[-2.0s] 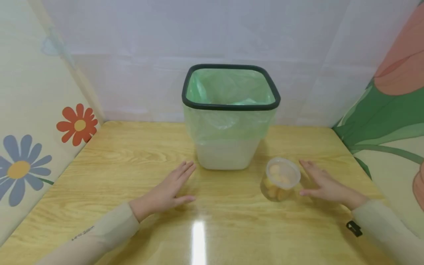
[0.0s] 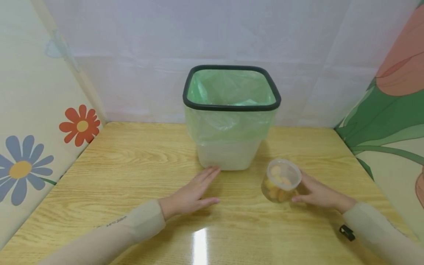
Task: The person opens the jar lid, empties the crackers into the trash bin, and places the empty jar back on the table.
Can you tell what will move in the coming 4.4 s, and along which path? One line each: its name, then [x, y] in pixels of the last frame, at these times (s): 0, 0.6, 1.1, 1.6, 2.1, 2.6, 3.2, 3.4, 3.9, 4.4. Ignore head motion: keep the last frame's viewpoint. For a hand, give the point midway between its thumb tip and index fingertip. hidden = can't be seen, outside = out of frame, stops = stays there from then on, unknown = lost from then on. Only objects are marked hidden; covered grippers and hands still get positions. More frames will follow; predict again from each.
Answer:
left hand: [212, 184] [219, 181] [228, 180] [236, 179] [241, 178] [249, 177] [252, 178] [254, 177] [261, 177] [263, 175]

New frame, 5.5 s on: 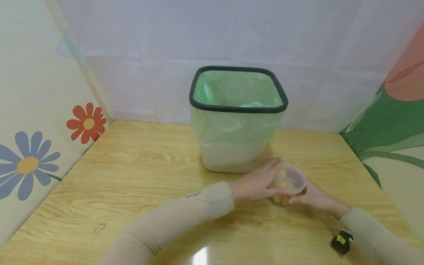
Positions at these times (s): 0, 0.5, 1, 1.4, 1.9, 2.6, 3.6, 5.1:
left hand: [277, 175] [284, 176] stops

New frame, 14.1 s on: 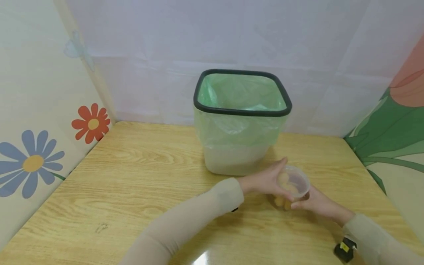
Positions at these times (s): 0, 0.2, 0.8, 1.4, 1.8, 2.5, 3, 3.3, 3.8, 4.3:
translucent round plastic jar lid: [293, 182] [293, 182] [293, 181] [294, 181] [294, 180] [296, 178] [293, 176] [290, 176] [286, 176] [283, 178]
left hand: [283, 176] [283, 177] [284, 177] [286, 175] [286, 174] [286, 173] [284, 172] [281, 171] [277, 172] [274, 173]

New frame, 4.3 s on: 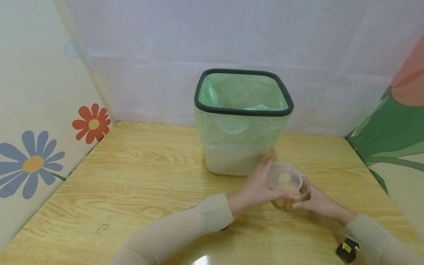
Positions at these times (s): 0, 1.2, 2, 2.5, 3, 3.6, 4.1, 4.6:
translucent round plastic jar lid: [285, 178] [276, 180] [270, 180] [264, 180] [259, 179] [250, 177] [248, 178] [244, 180]
left hand: [276, 173] [267, 176] [261, 177] [256, 178] [251, 178] [243, 177] [241, 178] [237, 180]

